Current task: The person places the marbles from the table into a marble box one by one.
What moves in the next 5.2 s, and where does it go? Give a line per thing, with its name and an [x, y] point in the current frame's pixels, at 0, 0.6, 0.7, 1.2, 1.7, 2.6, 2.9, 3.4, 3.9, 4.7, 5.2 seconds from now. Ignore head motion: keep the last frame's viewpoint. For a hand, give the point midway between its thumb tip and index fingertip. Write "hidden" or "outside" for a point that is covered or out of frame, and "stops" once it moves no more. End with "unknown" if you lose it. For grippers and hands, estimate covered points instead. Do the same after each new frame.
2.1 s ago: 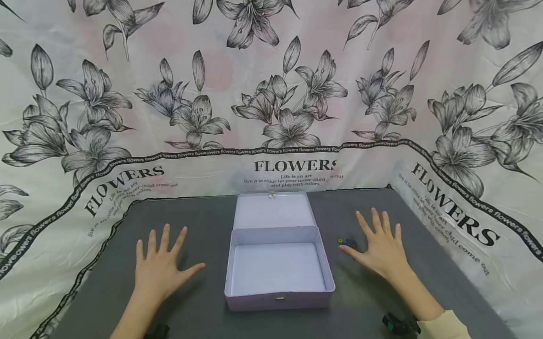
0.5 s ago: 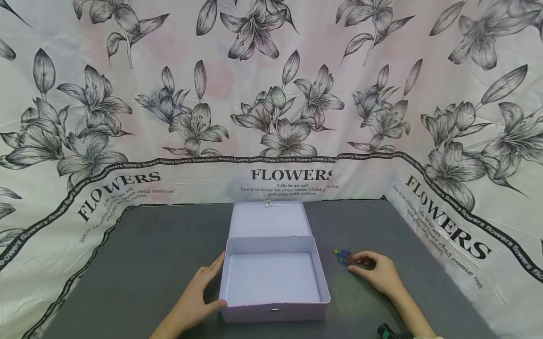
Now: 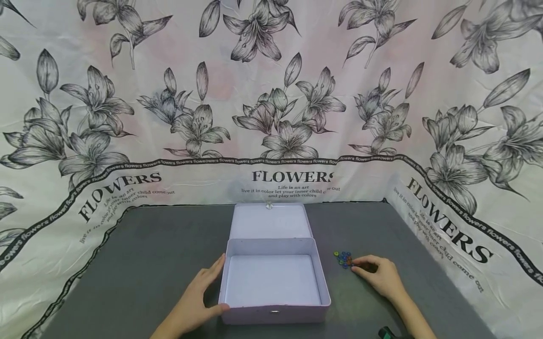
light blue glass marble: hidden hidden hidden [347, 255] [326, 240] [275, 235] [261, 241] [263, 255] [262, 268] [263, 276] [263, 276]
right hand: [354, 264] [354, 264] [354, 264] [350, 255] [329, 238] [280, 235] [267, 241] [267, 254] [268, 268] [270, 256] [281, 247]

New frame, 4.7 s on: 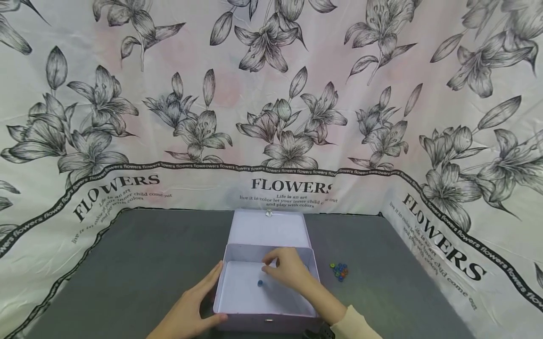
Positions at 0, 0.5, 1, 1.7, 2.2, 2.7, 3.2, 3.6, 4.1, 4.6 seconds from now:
red glass marble: [341, 276] [341, 276] hidden hidden hidden [342, 276] [341, 275] [342, 273] [341, 271] [336, 265]
right hand: [267, 264] [279, 255] [302, 249] [344, 259] [345, 272] [345, 273] [344, 273] [345, 270] [344, 269] [340, 265]

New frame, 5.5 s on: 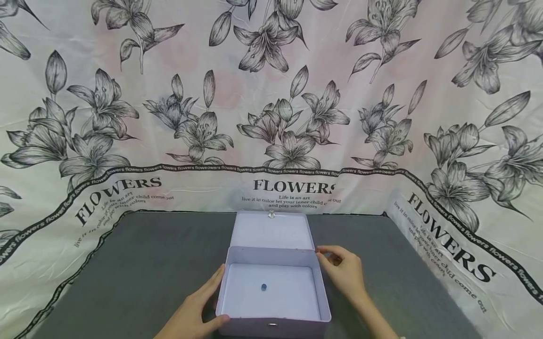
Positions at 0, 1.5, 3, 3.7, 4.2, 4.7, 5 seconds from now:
red glass marble: [316, 250] [269, 253] [251, 314] stops
right hand: [321, 251] [277, 250] [276, 271] [298, 252] [330, 257] [341, 271] [343, 275]

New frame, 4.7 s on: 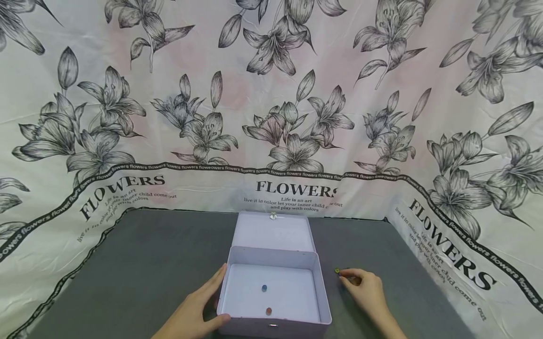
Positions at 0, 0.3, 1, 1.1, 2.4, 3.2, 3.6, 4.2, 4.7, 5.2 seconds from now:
blue glass marble: hidden hidden [343, 286] [344, 286] [340, 272] [320, 257] [306, 253] [285, 250] [273, 254] [268, 265]
right hand: [342, 274] [344, 278] [345, 286] [345, 286] [344, 272] [324, 256] [309, 253] [290, 250] [278, 253] [274, 264]

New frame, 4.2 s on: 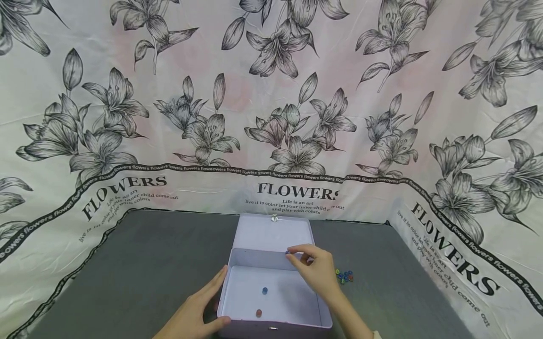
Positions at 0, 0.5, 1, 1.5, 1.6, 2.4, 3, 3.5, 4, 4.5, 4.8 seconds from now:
blue glass marble: [287, 252] [275, 255] [270, 266] [269, 281] [269, 284] [270, 315] stops
right hand: [291, 252] [279, 255] [275, 266] [274, 281] [275, 285] [278, 270] [297, 258] [323, 255] [348, 259] [350, 267] [348, 271]

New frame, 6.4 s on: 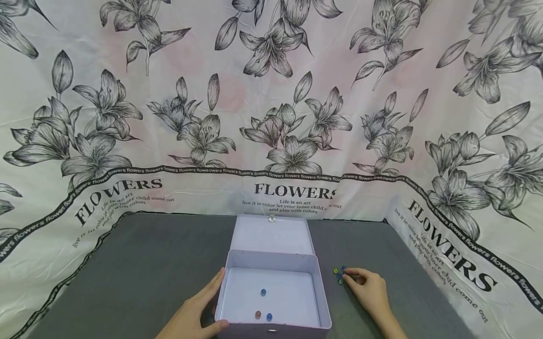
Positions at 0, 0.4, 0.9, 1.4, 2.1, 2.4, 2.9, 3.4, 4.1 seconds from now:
blue glass marble: [344, 273] [341, 268] [326, 262] [304, 255] [280, 250] [276, 253] [272, 268] [274, 284] [266, 296]
right hand: [346, 272] [344, 266] [330, 261] [308, 254] [284, 249] [280, 251] [276, 267] [279, 284] [277, 275]

